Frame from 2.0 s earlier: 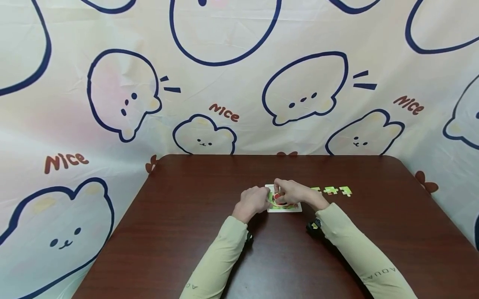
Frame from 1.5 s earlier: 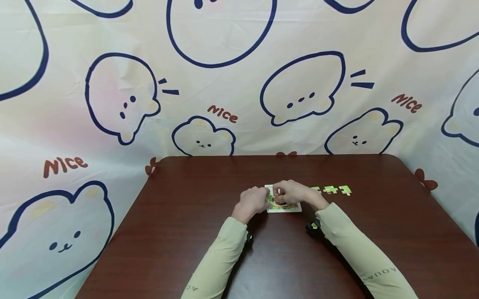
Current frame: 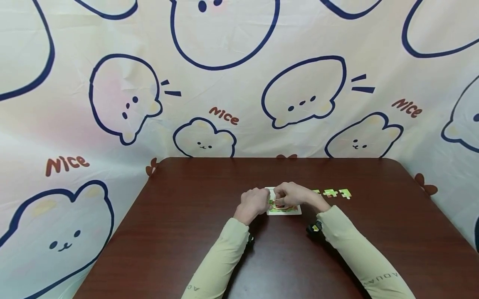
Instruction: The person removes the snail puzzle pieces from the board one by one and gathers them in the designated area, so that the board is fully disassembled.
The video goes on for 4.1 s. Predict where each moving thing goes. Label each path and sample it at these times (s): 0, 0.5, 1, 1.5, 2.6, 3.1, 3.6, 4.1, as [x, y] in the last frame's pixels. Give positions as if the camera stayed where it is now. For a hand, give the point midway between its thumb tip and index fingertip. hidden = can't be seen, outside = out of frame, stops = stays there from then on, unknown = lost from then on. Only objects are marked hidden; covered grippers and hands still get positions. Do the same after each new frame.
green and red puzzle piece: [275, 200] [276, 200] [275, 198] [280, 197] [318, 203] stops
right hand: [273, 202] [273, 203] [273, 203] [278, 199] [315, 203] stops

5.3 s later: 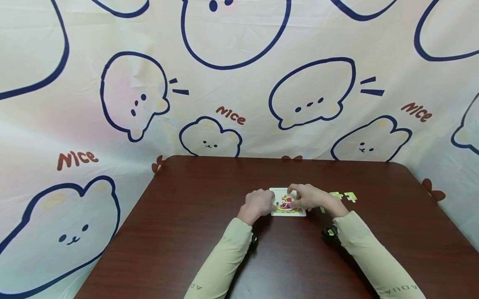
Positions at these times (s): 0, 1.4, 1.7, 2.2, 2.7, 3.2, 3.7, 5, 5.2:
red and purple puzzle piece: [288, 202] [288, 201] [289, 201] [288, 201] [288, 200] [289, 199] [294, 198] [340, 202] [342, 204]
right hand: [283, 201] [281, 200] [281, 199] [281, 198] [282, 197] [283, 198] [287, 199] [333, 204] [334, 206]

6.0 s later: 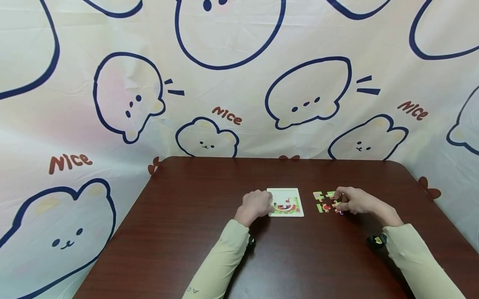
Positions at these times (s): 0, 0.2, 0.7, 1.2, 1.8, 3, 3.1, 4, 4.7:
right hand: [330, 205] [331, 205] [328, 201] [304, 198] [290, 201] [290, 202] stops

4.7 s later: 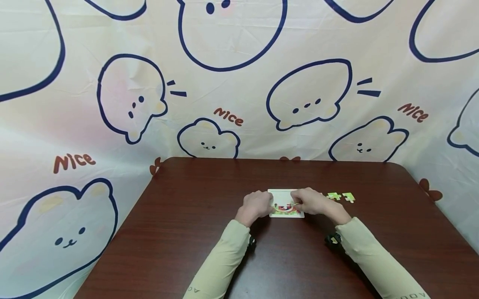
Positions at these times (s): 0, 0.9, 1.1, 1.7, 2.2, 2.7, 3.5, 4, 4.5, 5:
pale green and pink puzzle piece: [294, 203] [313, 194] [319, 195] [337, 200] [351, 202] [353, 206] [356, 209] stops
right hand: [291, 206] [310, 199] [316, 198] [331, 197] [346, 201] [350, 203] [352, 204] [341, 197] [317, 196] [292, 200]

